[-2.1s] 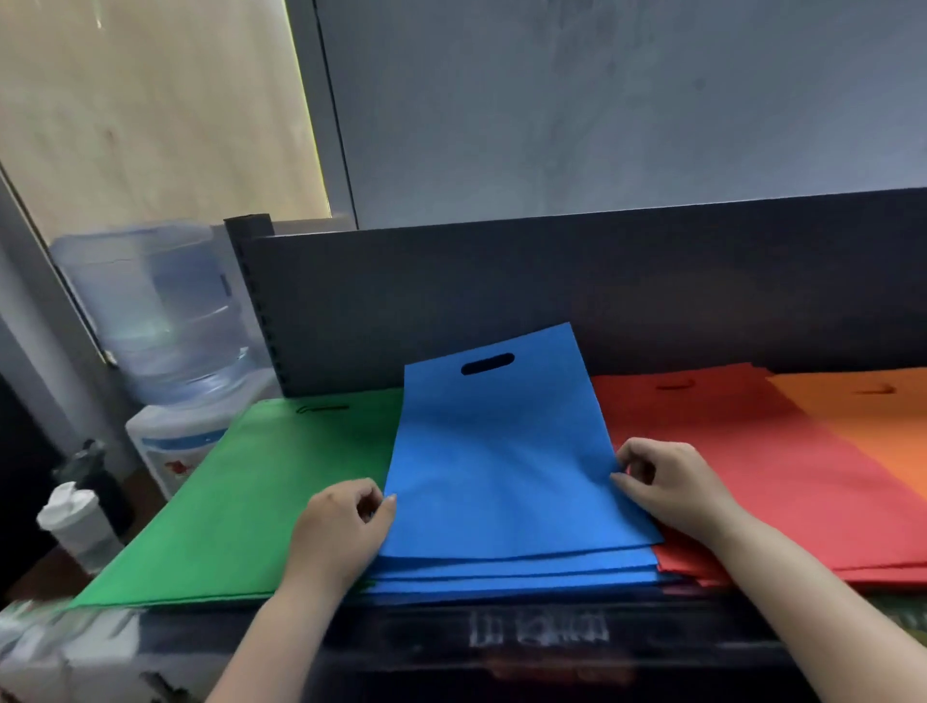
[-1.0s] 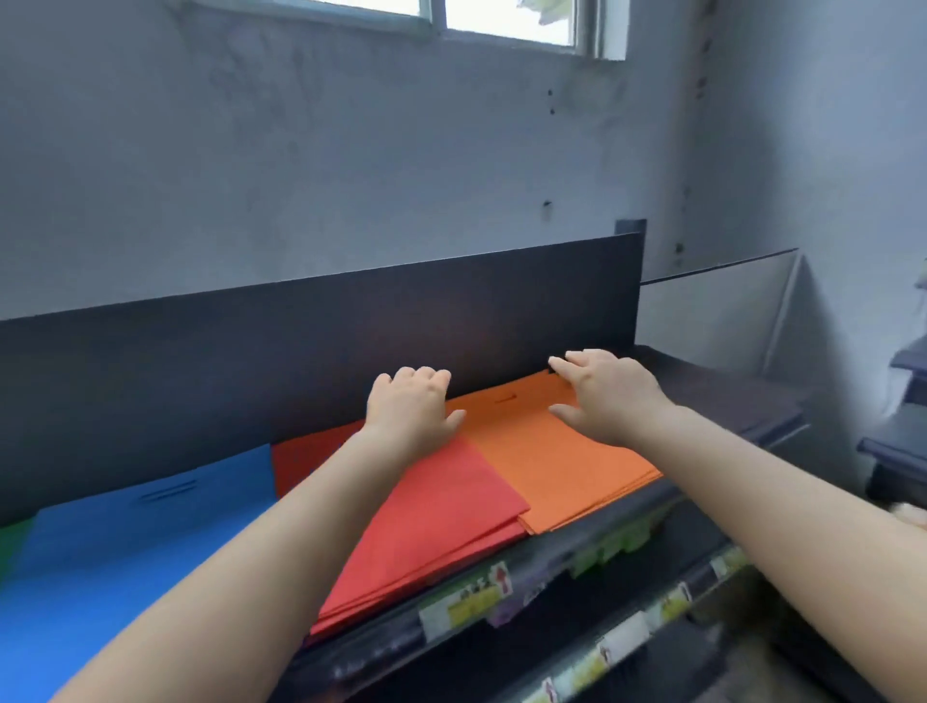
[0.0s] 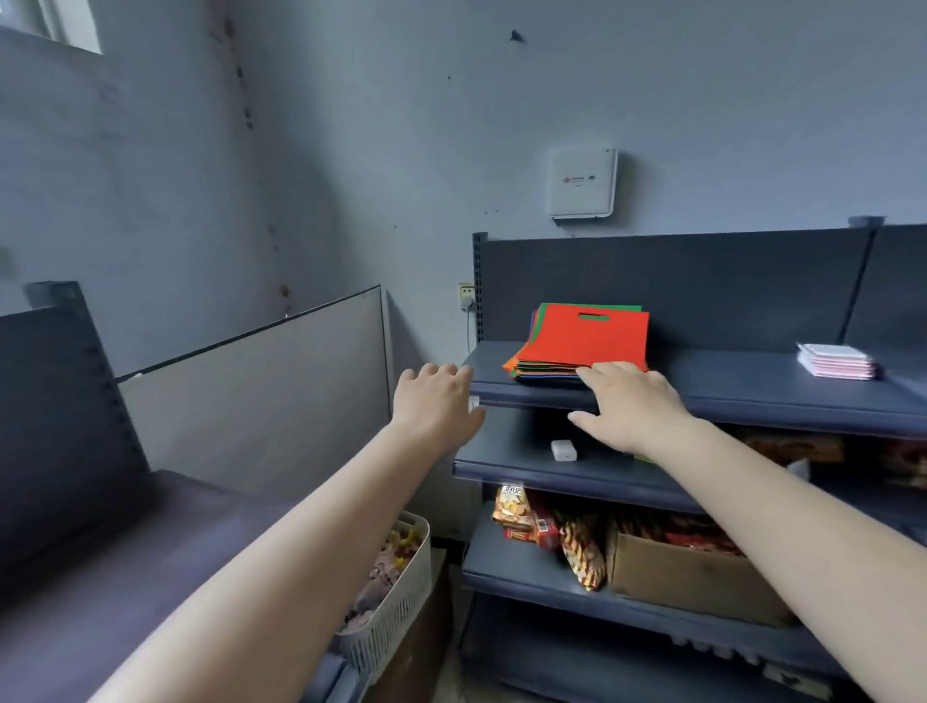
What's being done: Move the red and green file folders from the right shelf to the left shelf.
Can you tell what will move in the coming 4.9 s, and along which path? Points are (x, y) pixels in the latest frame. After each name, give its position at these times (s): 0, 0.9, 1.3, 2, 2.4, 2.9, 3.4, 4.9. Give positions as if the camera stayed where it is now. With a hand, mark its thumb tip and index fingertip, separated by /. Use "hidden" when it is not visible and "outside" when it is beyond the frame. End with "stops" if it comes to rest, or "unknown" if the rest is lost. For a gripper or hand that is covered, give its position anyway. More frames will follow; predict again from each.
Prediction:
red non-woven bag folder: (587, 336) (587, 336) (587, 336) (612, 324) (603, 318) (554, 331) (402, 386) hidden
green non-woven bag folder: (539, 319) (539, 319) (539, 319) (541, 354) (528, 333) (465, 343) (296, 420) hidden
left hand: (487, 400)/(467, 375) (557, 355)/(542, 344) (560, 355)/(549, 354) (533, 353)/(514, 352) (513, 336)/(511, 337) (462, 374)/(467, 377) (303, 490)/(317, 496) unknown
right hand: (564, 408)/(577, 371) (619, 347)/(627, 329) (625, 354)/(643, 360) (666, 346)/(657, 337) (657, 339)/(647, 329) (613, 351)/(609, 340) (480, 394)/(476, 385) unknown

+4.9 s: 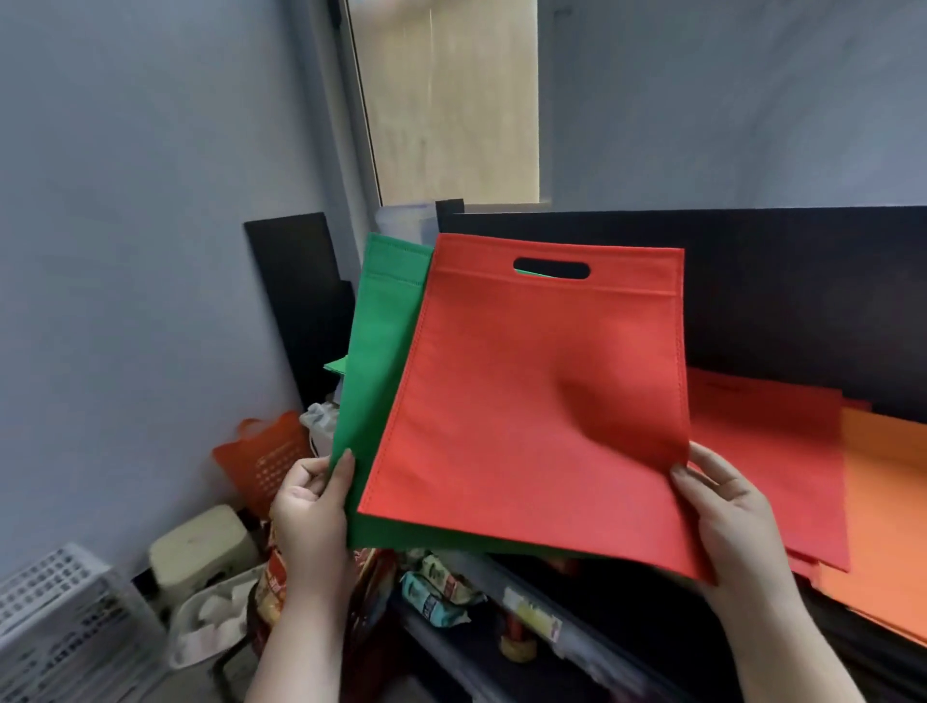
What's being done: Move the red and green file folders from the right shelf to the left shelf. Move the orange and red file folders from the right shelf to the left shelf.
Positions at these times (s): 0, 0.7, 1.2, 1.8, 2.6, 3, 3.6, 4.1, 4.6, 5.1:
red non-woven bag folder: (543, 399) (424, 298) (402, 259) (391, 277) (570, 351) (654, 426) (686, 429) stops
green non-woven bag folder: (381, 384) (327, 308) (388, 339) (412, 356) stops
left hand: (345, 453)/(344, 465) (301, 342)/(298, 347) (340, 325)/(334, 326) (368, 316)/(368, 326) (574, 367)/(567, 359) (629, 423)/(607, 387) outside unknown
right hand: (665, 465)/(660, 444) (508, 339)/(497, 323) (484, 306)/(475, 290) (489, 325)/(479, 310) (762, 422)/(778, 415) (843, 499)/(876, 495) outside unknown

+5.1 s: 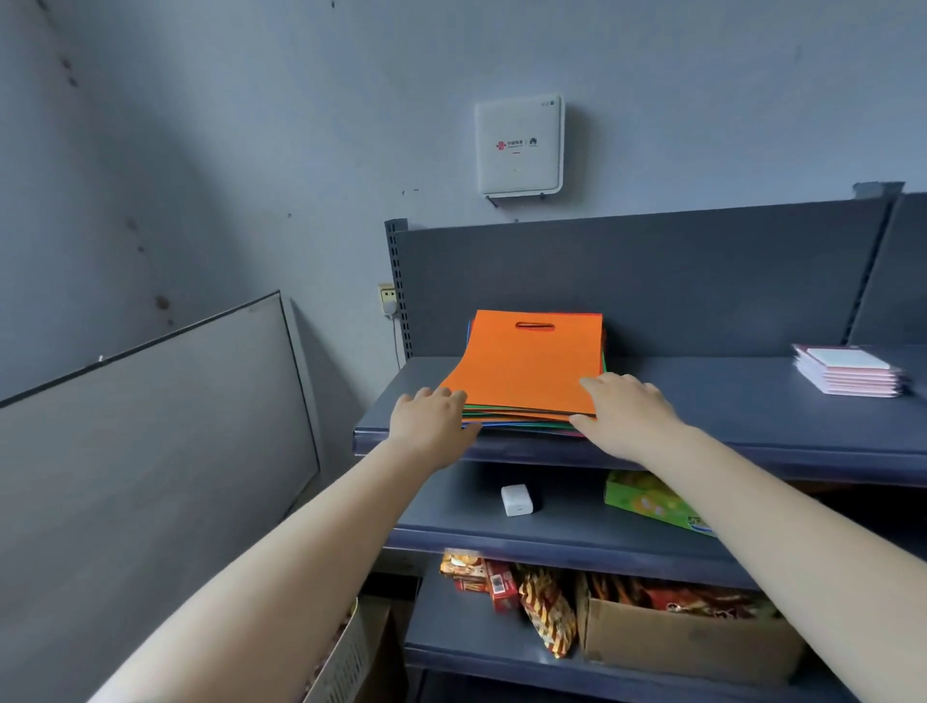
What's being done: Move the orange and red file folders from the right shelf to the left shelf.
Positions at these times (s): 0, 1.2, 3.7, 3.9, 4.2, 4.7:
orange non-woven bag folder: (529, 362) (558, 353) hidden hidden hidden hidden
left hand: (479, 418)/(460, 400) (479, 379)/(462, 374) unknown
right hand: (568, 409)/(580, 383) (636, 382)/(633, 383) unknown

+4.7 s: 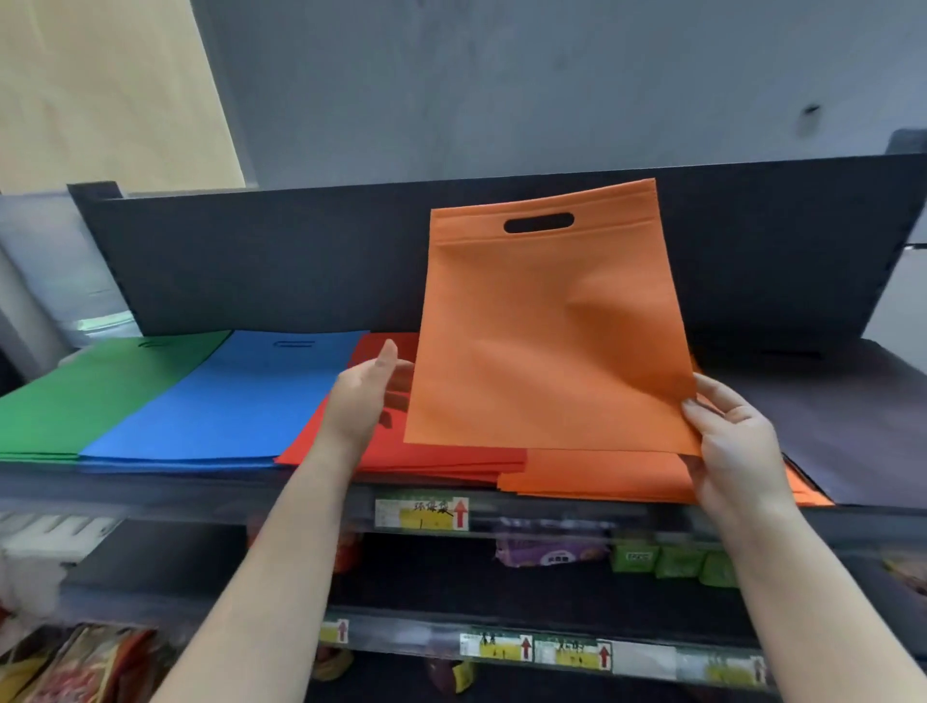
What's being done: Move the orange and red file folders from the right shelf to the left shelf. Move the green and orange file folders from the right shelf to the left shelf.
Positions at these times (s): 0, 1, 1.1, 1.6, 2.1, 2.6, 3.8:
orange non-woven bag folder: (547, 322) (589, 409) (589, 409) (589, 409) hidden hidden hidden
left hand: (395, 346)/(420, 374) (705, 376)/(668, 345) (803, 370)/(762, 333) outside outside unknown
right hand: (681, 397)/(674, 370) (876, 400)/(881, 361) outside outside unknown

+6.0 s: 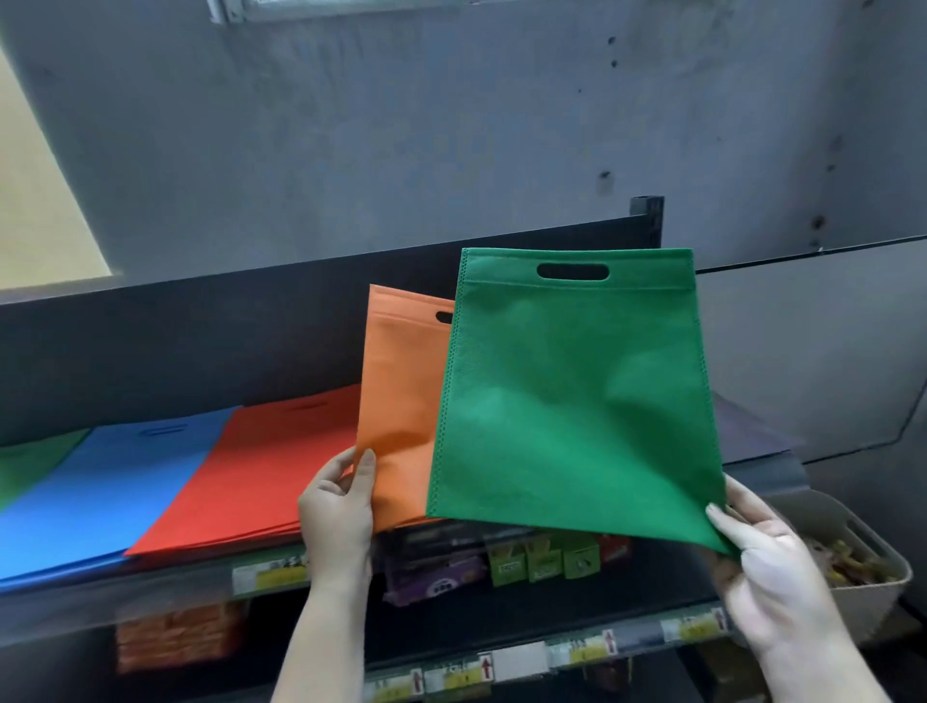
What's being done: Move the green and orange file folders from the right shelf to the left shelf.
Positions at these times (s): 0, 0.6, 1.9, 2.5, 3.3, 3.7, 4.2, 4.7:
green non-woven bag folder: (577, 394) (443, 379) outside outside outside outside outside hidden
orange non-woven bag folder: (403, 406) (309, 450) stops
left hand: (370, 450)/(366, 447) (292, 431)/(292, 428) outside outside outside outside (173, 444)/(189, 406) (497, 437)/(505, 398)
right hand: (699, 512)/(694, 477) (546, 457)/(536, 424) outside outside outside outside (210, 453)/(241, 413) (600, 509)/(643, 457)

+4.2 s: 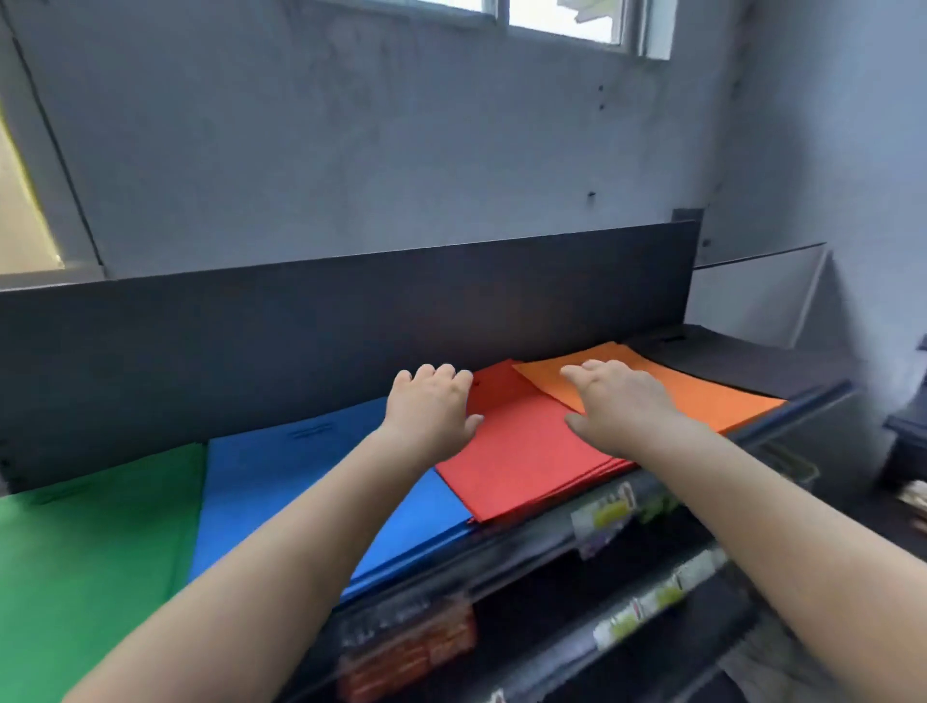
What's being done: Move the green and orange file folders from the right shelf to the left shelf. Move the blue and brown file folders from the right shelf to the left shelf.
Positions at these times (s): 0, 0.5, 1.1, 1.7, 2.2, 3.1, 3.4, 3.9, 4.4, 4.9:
blue non-woven bag folder: hidden outside outside outside outside outside outside outside outside (819, 310)
brown non-woven bag folder: hidden hidden hidden hidden hidden outside outside outside (921, 295) (773, 320)
left hand: (484, 408)/(465, 374) (773, 359)/(751, 335) outside outside outside outside outside outside (911, 327)/(926, 316) (772, 340)/(767, 335)
right hand: (563, 401)/(562, 366) (901, 379)/(898, 349) outside outside outside outside outside outside outside outside

